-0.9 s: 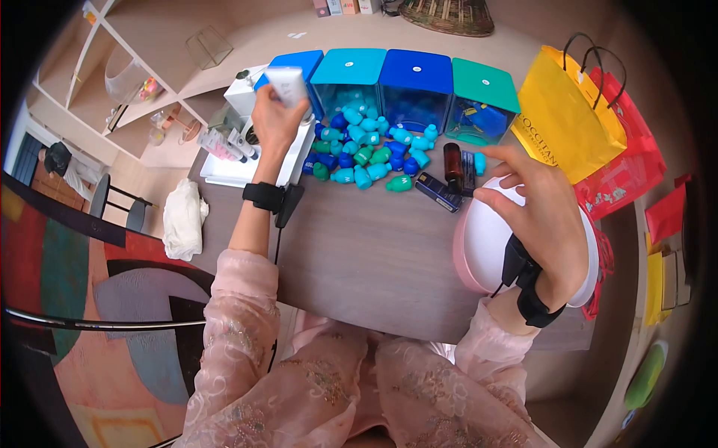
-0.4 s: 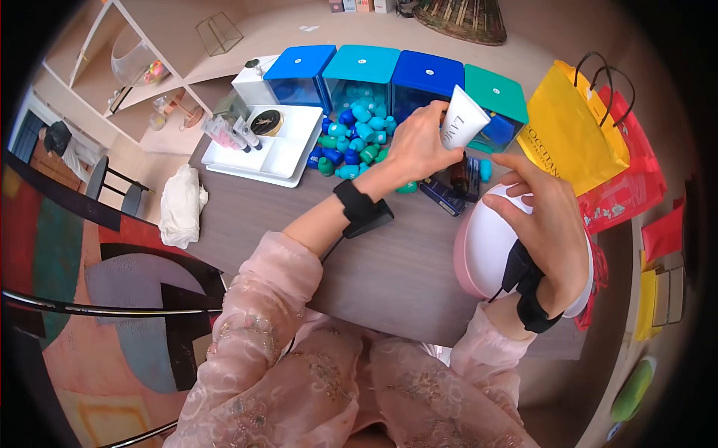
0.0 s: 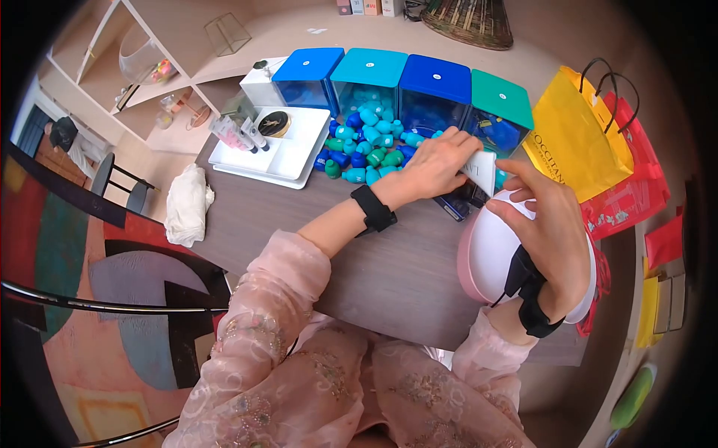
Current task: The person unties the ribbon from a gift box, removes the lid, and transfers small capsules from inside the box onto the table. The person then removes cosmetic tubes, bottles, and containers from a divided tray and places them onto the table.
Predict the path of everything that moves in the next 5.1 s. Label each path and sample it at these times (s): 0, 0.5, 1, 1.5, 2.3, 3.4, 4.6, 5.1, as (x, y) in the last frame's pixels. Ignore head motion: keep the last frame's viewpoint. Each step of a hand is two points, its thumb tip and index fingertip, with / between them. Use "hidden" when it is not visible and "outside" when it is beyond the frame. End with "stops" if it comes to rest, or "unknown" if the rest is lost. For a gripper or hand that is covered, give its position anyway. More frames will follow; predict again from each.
large white cosmetic tube: (478, 169) (456, 185) stops
bunch of small dark-capped tubes: (254, 134) (252, 132) (251, 131) (252, 122) (381, 209) stops
bunch of small pink-capped tubes: (231, 133) (231, 133) (231, 133) (231, 133) (231, 133) (226, 137) (338, 211) (338, 211)
left hand: (464, 177)/(477, 148) (297, 111)/(290, 106) (257, 131)/(232, 127) (262, 133)/(249, 123) (360, 190)/(359, 173) (239, 138)/(224, 136) (278, 127)/(269, 114) (284, 129)/(266, 113)

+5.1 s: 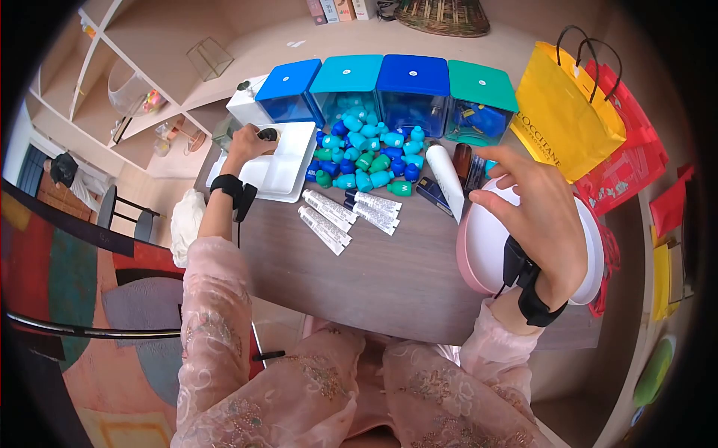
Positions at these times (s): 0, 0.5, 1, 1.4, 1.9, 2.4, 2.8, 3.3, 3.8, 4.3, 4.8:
round black and gold compact: (266, 138) (264, 189) (297, 230) stops
olive green rectangular bottle: (226, 133) (226, 133) (226, 133) (226, 133) (220, 133) (232, 208) (242, 211) stops
left hand: (274, 145)/(255, 132) (266, 205)/(258, 170) (288, 227)/(285, 199) (236, 130)/(212, 127) (219, 131)/(198, 124) (222, 203)/(213, 188) (228, 202)/(219, 187) (258, 197)/(250, 219) (320, 168)/(302, 191) (310, 173)/(292, 196) (308, 172)/(292, 194)
right hand: (481, 192)/(483, 157) (479, 196)/(482, 160) (477, 196)/(485, 158) (475, 193)/(481, 160) (472, 196)/(478, 159) (467, 195)/(473, 158) stops

